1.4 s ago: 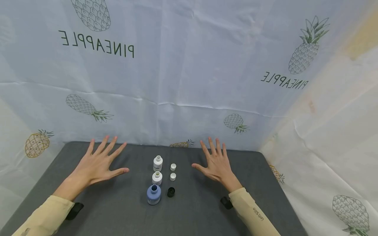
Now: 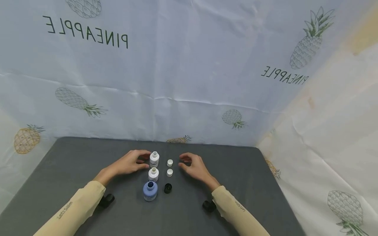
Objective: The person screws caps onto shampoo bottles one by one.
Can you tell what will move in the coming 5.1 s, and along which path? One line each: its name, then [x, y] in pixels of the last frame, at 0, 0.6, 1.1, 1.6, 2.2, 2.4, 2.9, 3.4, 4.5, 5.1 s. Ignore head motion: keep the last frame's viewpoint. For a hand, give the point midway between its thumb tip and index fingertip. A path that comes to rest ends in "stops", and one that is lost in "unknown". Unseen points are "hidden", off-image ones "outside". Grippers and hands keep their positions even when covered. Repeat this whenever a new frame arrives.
small white shampoo bottle: [154, 160] [154, 159] [150, 157] [148, 156] [147, 156] [149, 155] [149, 157] stops
white screw cap: [170, 163] [170, 163] [170, 162] [170, 161] [170, 152] [166, 152] [164, 154] [162, 154] stops
right hand: [179, 162] [176, 164] [170, 164] [168, 163] [168, 155] [164, 155] [160, 156] stops

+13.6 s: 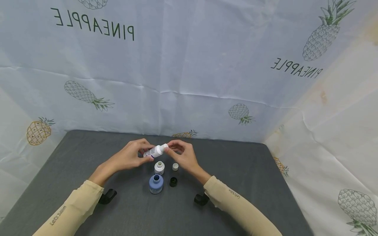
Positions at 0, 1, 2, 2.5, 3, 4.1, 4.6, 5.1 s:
small white shampoo bottle: [154, 152] [154, 152] [155, 151] [155, 151] [155, 153] [156, 151] [158, 152] [162, 155]
right hand: [165, 149] [164, 149] [165, 148] [165, 148] [163, 150] [165, 149] [172, 150] [176, 154]

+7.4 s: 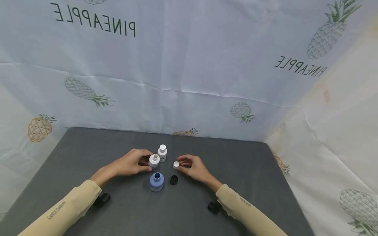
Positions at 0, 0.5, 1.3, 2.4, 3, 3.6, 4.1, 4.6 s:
white screw cap: [176, 165] [176, 165] [176, 164] [174, 155] [170, 157] [166, 155] stops
left hand: [153, 166] [146, 163] [144, 165] [149, 164] [151, 165] stops
right hand: [176, 166] [174, 167] [174, 167] [172, 158] [167, 161] [163, 157] stops

